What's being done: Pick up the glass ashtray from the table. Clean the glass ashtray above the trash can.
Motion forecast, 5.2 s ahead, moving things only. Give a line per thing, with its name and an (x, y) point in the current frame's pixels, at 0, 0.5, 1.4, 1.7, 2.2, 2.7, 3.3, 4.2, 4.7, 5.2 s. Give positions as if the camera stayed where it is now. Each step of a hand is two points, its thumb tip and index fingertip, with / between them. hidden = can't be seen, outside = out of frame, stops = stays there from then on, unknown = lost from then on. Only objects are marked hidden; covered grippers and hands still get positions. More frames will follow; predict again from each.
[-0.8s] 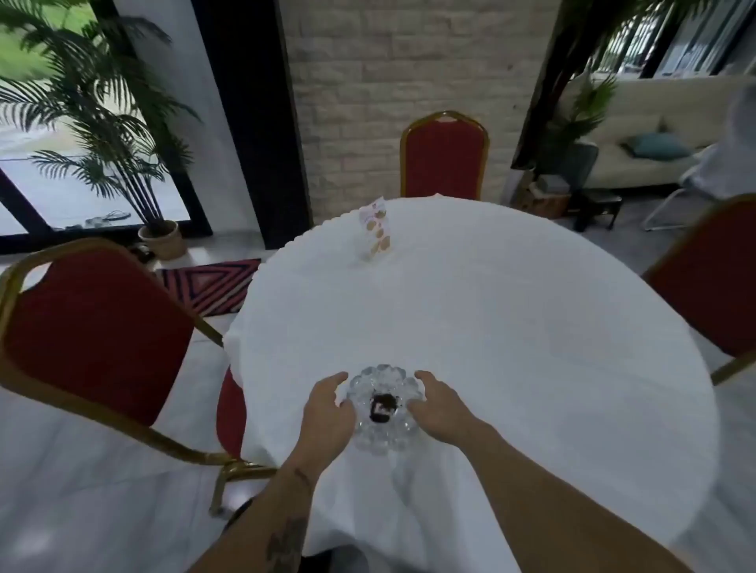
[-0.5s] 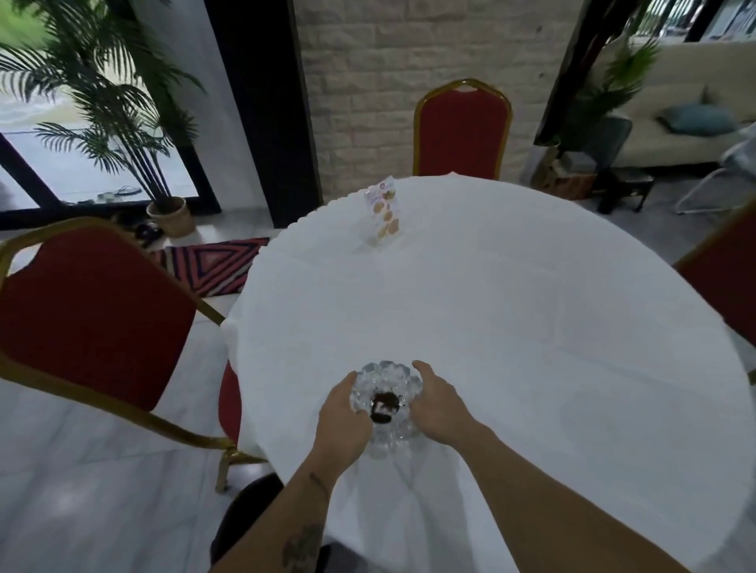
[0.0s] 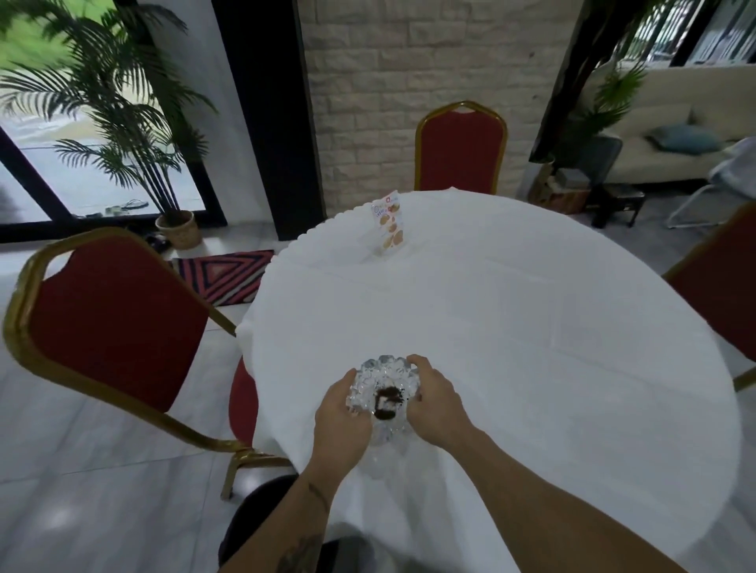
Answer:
clear glass ashtray: (385, 391) (261, 467) (197, 552) (239, 534) (258, 539) (264, 534) (269, 542) (265, 535) (264, 531) (261, 527)
left hand: (360, 412)/(355, 370) (221, 495)/(233, 428) (175, 553)/(184, 512) (220, 545)/(225, 513) (242, 540)/(239, 520) (252, 538)/(259, 520) (251, 556)/(257, 539) (247, 547)/(256, 521) (248, 544)/(255, 523) (247, 534)/(253, 515)
right hand: (417, 400)/(405, 360) (310, 475)/(299, 425) (210, 547)/(212, 507) (260, 526)/(253, 498) (283, 531)/(277, 507) (288, 539)/(275, 522) (289, 547)/(275, 526) (286, 538)/(271, 519) (282, 539)/(271, 515) (276, 517)/(275, 511)

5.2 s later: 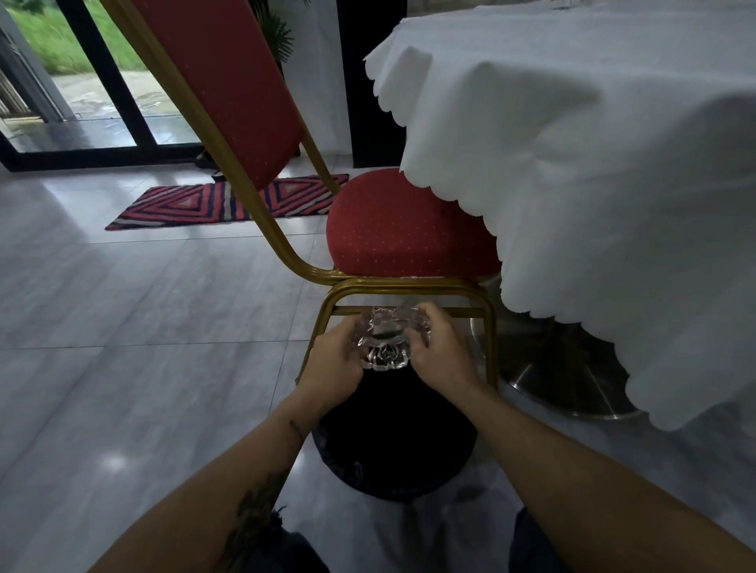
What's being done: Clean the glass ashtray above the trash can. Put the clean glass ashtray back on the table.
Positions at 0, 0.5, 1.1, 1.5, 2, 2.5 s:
clear glass ashtray: (387, 338) (382, 351) (329, 207) outside outside outside
left hand: (366, 347)/(374, 321) (356, 348)/(358, 322) (279, 189)/(298, 169) outside outside outside
right hand: (408, 329)/(408, 319) (412, 341)/(404, 307) (383, 194)/(370, 166) outside outside outside

